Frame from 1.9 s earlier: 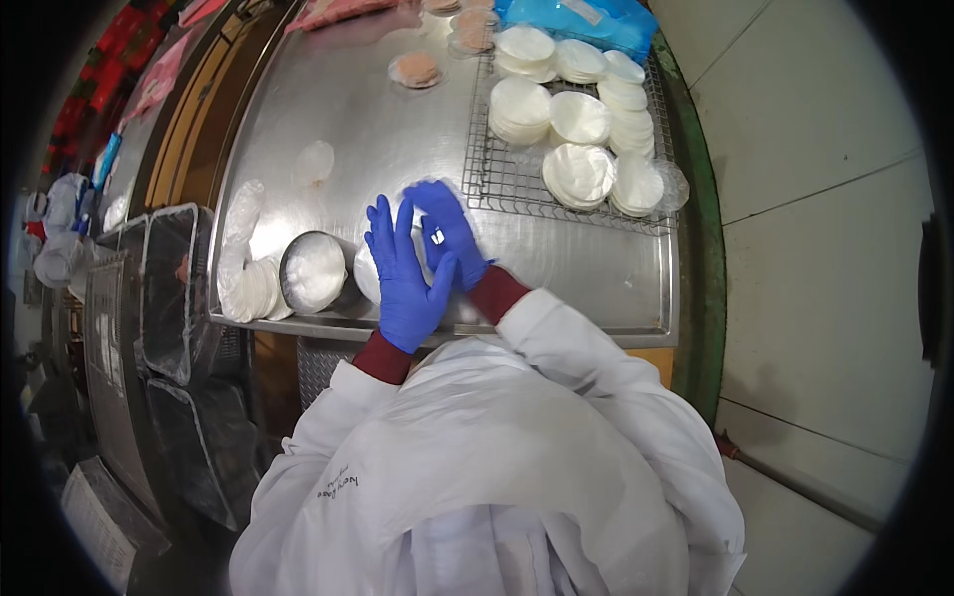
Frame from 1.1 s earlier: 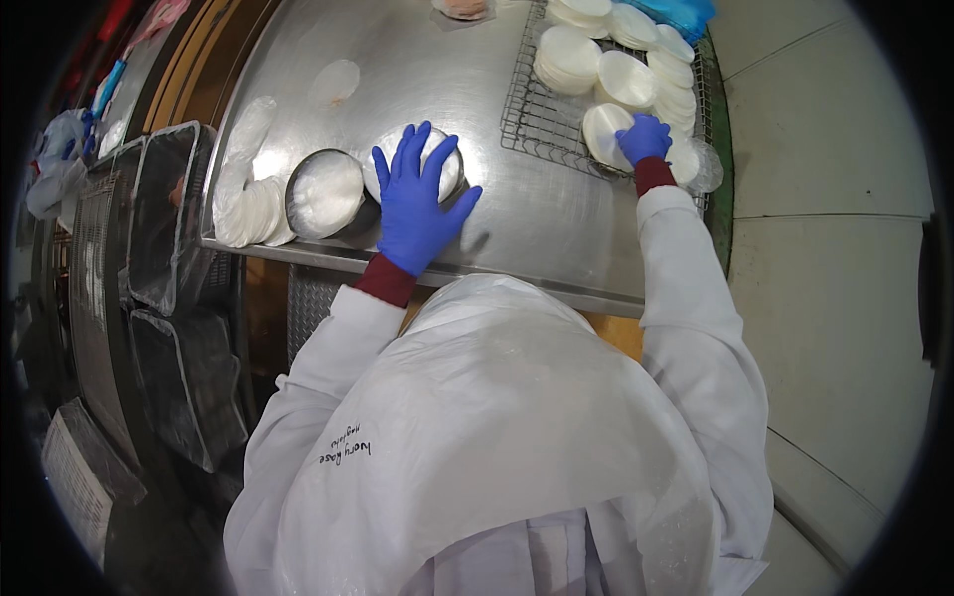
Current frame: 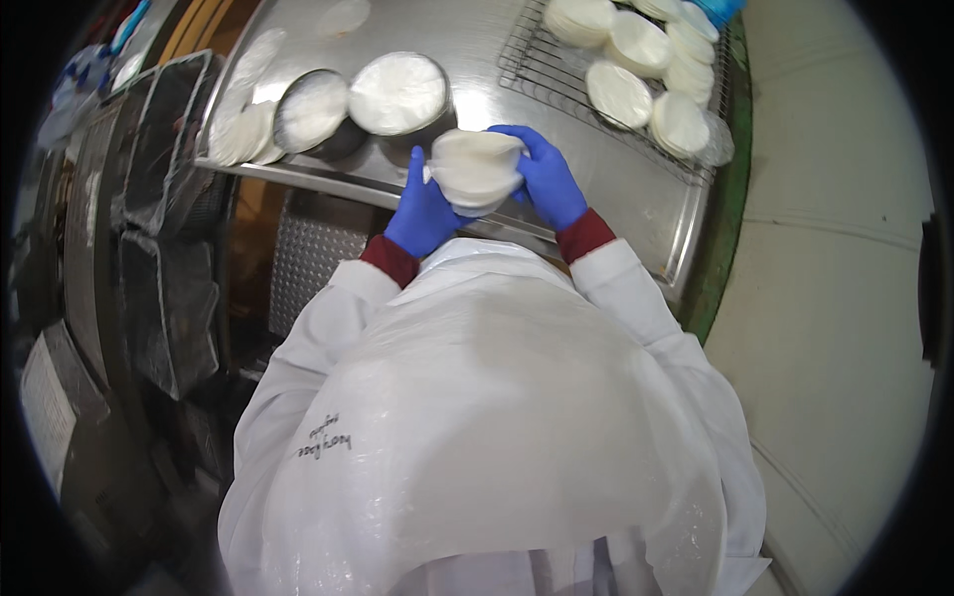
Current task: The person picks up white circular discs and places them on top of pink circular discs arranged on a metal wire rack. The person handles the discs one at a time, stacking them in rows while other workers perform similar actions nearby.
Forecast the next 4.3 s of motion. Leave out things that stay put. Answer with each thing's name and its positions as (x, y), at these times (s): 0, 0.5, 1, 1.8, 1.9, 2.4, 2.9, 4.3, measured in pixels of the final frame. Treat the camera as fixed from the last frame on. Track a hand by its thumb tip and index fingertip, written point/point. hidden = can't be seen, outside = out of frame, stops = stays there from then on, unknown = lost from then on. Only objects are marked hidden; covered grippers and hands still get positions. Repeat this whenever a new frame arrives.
stack of white discs: (475, 167) (485, 168) (525, 161) (535, 160) (537, 160) (540, 156) stops
left hand: (424, 150)/(471, 156) (450, 162)/(451, 148) stops
right hand: (513, 158)/(496, 141) (492, 169)/(480, 133) (586, 181)/(594, 140) (510, 166)/(509, 126) (494, 170)/(487, 126) (507, 161)/(500, 126) (524, 154)/(519, 121) (485, 165)/(470, 134)

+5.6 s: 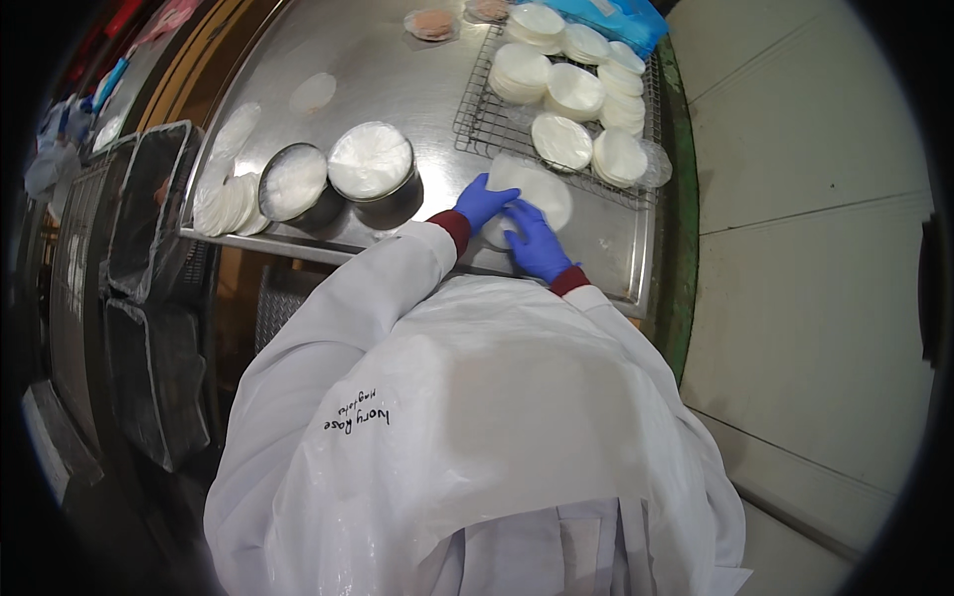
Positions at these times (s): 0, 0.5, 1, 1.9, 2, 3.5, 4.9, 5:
stack of white discs: (528, 198) (508, 197) (483, 210) (509, 152) (512, 138) (174, 259) (112, 439) (109, 430)
left hand: (513, 193)/(499, 180) (495, 197)/(489, 180) (480, 207)/(468, 187) (488, 167)/(479, 140) (483, 158)/(475, 129) (189, 406)/(189, 381) (110, 451)/(121, 448) (107, 443)/(119, 441)
right hand: (508, 233)/(509, 208) (527, 203)/(540, 184) (507, 208)/(518, 178) (511, 184)/(526, 160) (516, 170)/(534, 145) (190, 279)/(182, 261) (111, 400)/(109, 413) (99, 379)/(98, 387)

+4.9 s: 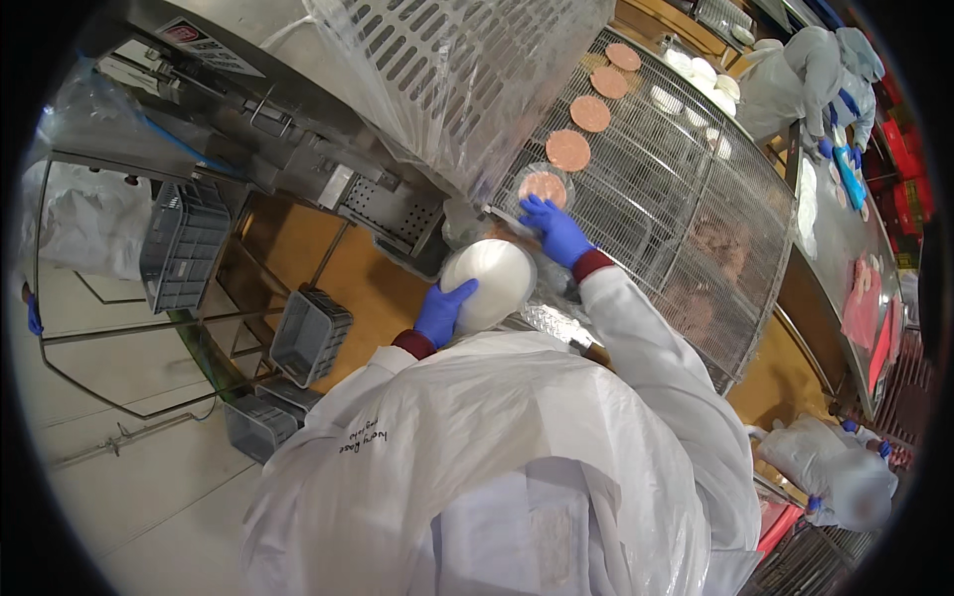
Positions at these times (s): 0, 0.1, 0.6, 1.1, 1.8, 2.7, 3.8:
stack of white discs: (487, 280) (499, 269) (535, 225) (522, 229) (507, 243) (489, 251) (499, 234)
translucent round sheet: (543, 189) (678, 125) stops
translucent round sheet: hidden hidden (569, 144) (695, 191) stops
translucent round sheet: hidden hidden hidden (597, 87) (756, 165) stops
translucent round sheet: hidden hidden hidden hidden (591, 161) (719, 265) (719, 265)
left hand: (473, 283)/(473, 271) (484, 269)/(482, 263) (525, 223)/(517, 217) (510, 229)/(502, 224) (495, 245)/(488, 240) (476, 254)/(469, 249) (486, 236)/(479, 230)
right hand: (535, 231)/(522, 217) (568, 211)/(560, 195) (568, 205)/(570, 194) (590, 121)/(589, 108) (589, 171)/(584, 161) (553, 184)/(547, 174) (533, 149)/(533, 135)

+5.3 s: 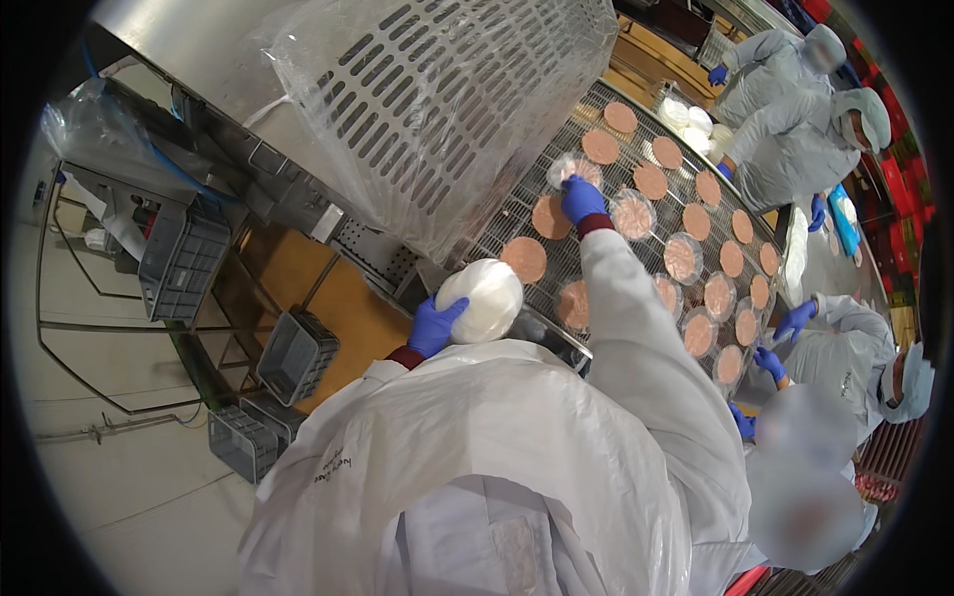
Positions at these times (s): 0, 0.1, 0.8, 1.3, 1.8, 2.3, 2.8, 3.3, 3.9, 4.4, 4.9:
stack of white discs: (480, 299) (474, 299) (465, 295) (456, 282) (442, 281) (450, 278) (439, 277) (440, 276) (434, 275) (441, 268) (451, 267)
translucent round sheet: (574, 174) (623, 222) (623, 222) (623, 222) (623, 222) (623, 222) (623, 222) (623, 222) (623, 222) (623, 222) hidden
translucent round sheet: hidden hidden (551, 273) (533, 245) stops
translucent round sheet: hidden hidden hidden hidden (515, 194) (601, 251) stops
translucent round sheet: hidden hidden hidden hidden hidden (428, 208) (514, 156) (507, 151) (507, 151) hidden hidden
translucent round sheet: hidden hidden hidden hidden hidden hidden hidden (479, 222) (550, 149) (535, 180) (500, 220)
left hand: (465, 300)/(461, 289) (461, 301)/(456, 291) (451, 298)/(447, 291) (441, 285)/(437, 280) (426, 284)/(422, 279) (436, 273)/(433, 267) (426, 280)/(423, 277) (426, 278)/(424, 275) (419, 277)/(416, 274) (428, 269)/(427, 266) (436, 266)/(436, 262)
right hand: (569, 196)/(563, 183) (553, 215)/(551, 203) (525, 291)/(525, 275) (486, 271)/(485, 263) (530, 206)/(528, 198) (473, 257)/(477, 248) (539, 190)/(534, 184) (519, 246)/(516, 250) (567, 160)/(576, 158) (573, 212)/(577, 208) (514, 280)/(527, 261)

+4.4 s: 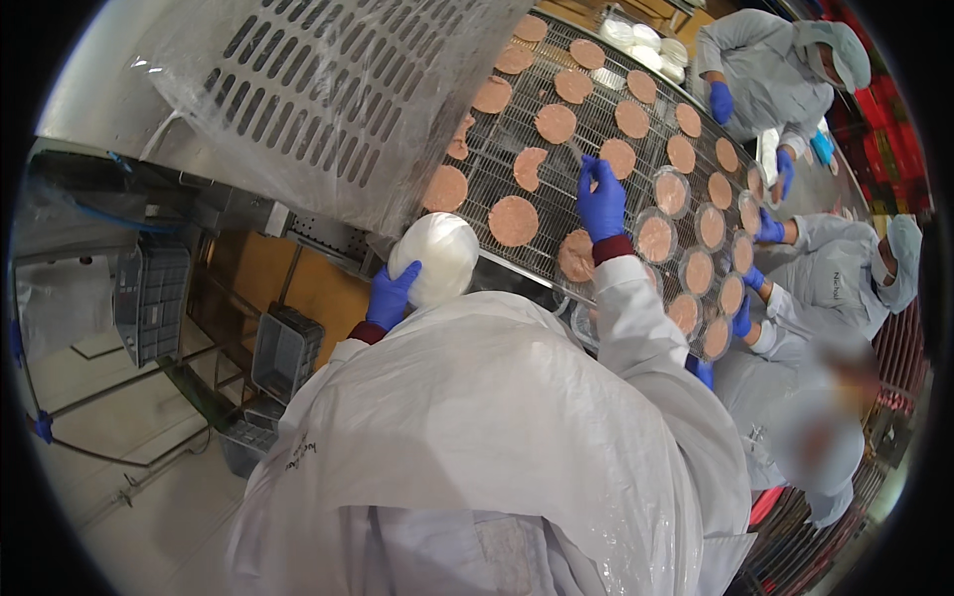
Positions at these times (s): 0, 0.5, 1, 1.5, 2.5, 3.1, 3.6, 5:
stack of white discs: (434, 258) (445, 254) (475, 255) (484, 266) (433, 259) (467, 252) (474, 232) (469, 256)
translucent round sheet: (575, 156) (542, 231) (574, 262) stops
translucent round sheet: hidden hidden hidden hidden (537, 233) (637, 288) stops
translucent round sheet: hidden hidden hidden hidden hidden (605, 188) (661, 205) (661, 205)
left hand: (418, 264)/(415, 258) (427, 257)/(425, 249) (458, 255)/(459, 243) (467, 262)/(469, 249) (417, 262)/(415, 251) (451, 257)/(447, 247) (458, 233)/(455, 226) (457, 252)/(458, 241)
right hand: (588, 169)/(591, 163) (526, 260)/(538, 234) (650, 290)/(655, 290) (525, 263)/(525, 257) (549, 252)/(551, 233) (625, 190)/(627, 180) (514, 184)/(520, 162) (594, 226)/(593, 224)

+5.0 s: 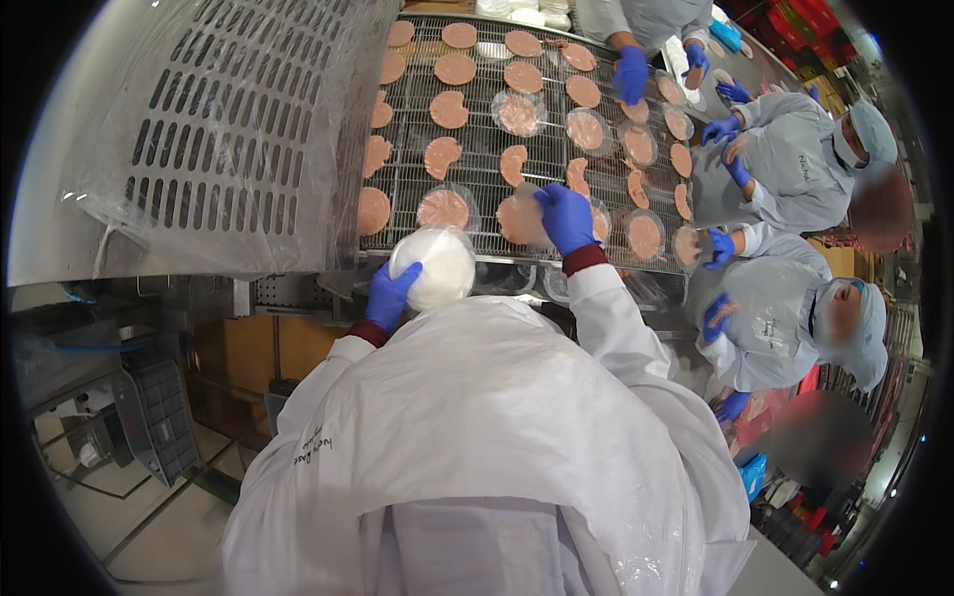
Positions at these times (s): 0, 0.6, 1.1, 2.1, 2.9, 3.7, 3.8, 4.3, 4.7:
stack of white discs: (432, 267) (392, 287) (386, 296) (396, 270) (381, 270) (368, 281) (361, 281) (356, 290) (362, 279)
translucent round sheet: hidden (402, 214) (377, 221) (439, 209) (387, 208) stops
translucent round sheet: hidden hidden hidden hidden (392, 199) (352, 214) stops
translucent round sheet: hidden hidden hidden hidden hidden (382, 247) (404, 228) (363, 214) (384, 214)
left hand: (419, 267)/(417, 257) (379, 290)/(374, 283) (371, 300)/(371, 295) (382, 273)/(381, 266) (369, 273)/(368, 268) (352, 282)/(350, 278) (350, 286)/(349, 283) (344, 294)/(343, 291) (351, 283)/(350, 279)
right hand: (542, 194)/(541, 193) (410, 232)/(394, 217) (464, 275)/(444, 228) (478, 236)/(487, 227) (450, 200)/(446, 192) (391, 247)/(388, 239) (409, 223)/(406, 217) (367, 228)/(352, 221) (434, 261)/(419, 260)

